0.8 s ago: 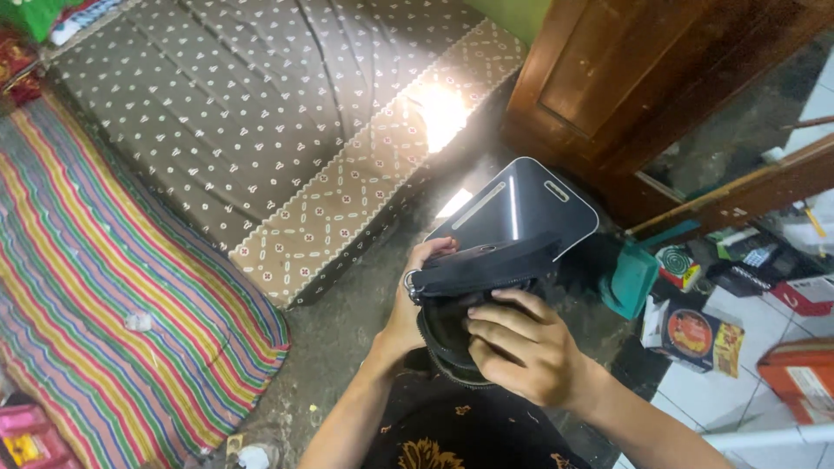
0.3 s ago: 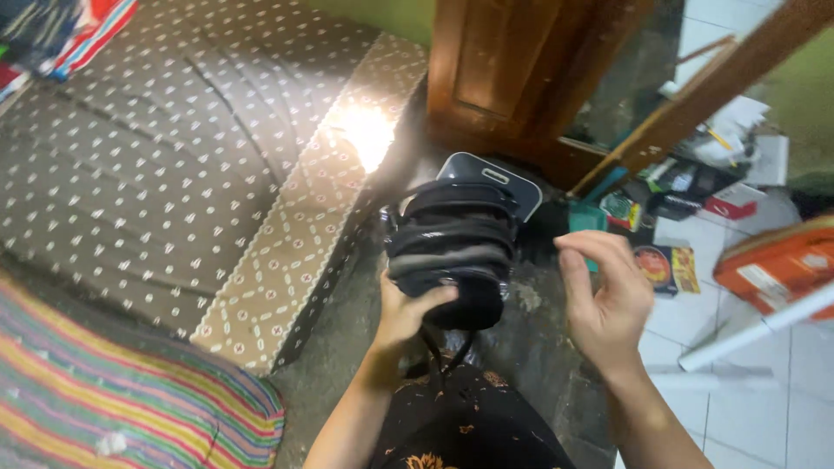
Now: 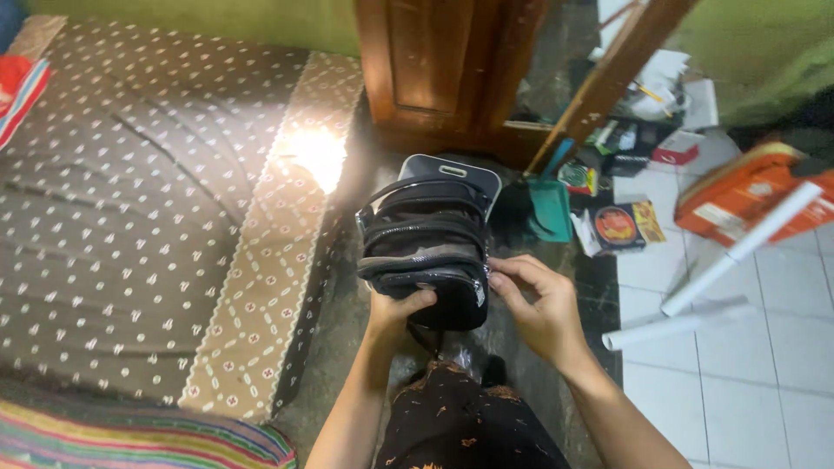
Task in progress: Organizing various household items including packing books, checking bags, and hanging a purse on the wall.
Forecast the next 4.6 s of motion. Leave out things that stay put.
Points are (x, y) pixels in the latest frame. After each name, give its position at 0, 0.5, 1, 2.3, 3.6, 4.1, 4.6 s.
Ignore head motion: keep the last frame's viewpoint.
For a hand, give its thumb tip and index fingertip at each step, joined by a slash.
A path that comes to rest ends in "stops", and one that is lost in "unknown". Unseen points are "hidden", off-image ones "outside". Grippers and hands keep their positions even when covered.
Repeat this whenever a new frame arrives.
small black shoulder bag: (427, 255) (531, 276) (685, 353) outside outside outside outside
left hand: (434, 298)/(422, 271) (520, 317)/(511, 272) (668, 386)/(666, 347) outside outside outside outside
right hand: (496, 279)/(493, 260) (601, 314)/(597, 314) (745, 413)/(740, 414) outside outside outside unknown

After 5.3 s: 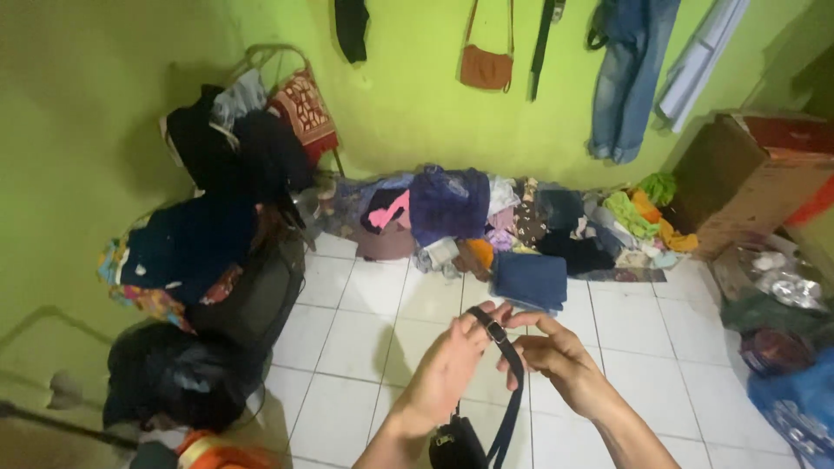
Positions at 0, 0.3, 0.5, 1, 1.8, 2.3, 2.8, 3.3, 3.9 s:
small black shoulder bag: (456, 447) (455, 331) (441, 267) (400, 163) (452, 87) (453, 46) (454, 13) (469, 17) (480, 52)
left hand: (446, 318)/(496, 307) (451, 234)/(474, 238) (415, 179)/(438, 190) (402, 108)/(404, 101) (460, 31)/(462, 29) outside outside outside outside
right hand: (525, 357)/(509, 322) (467, 239)/(461, 238) (430, 194)/(429, 191) (433, 98)/(431, 95) (462, 14)/(460, 10) outside outside outside (504, 46)/(512, 47)

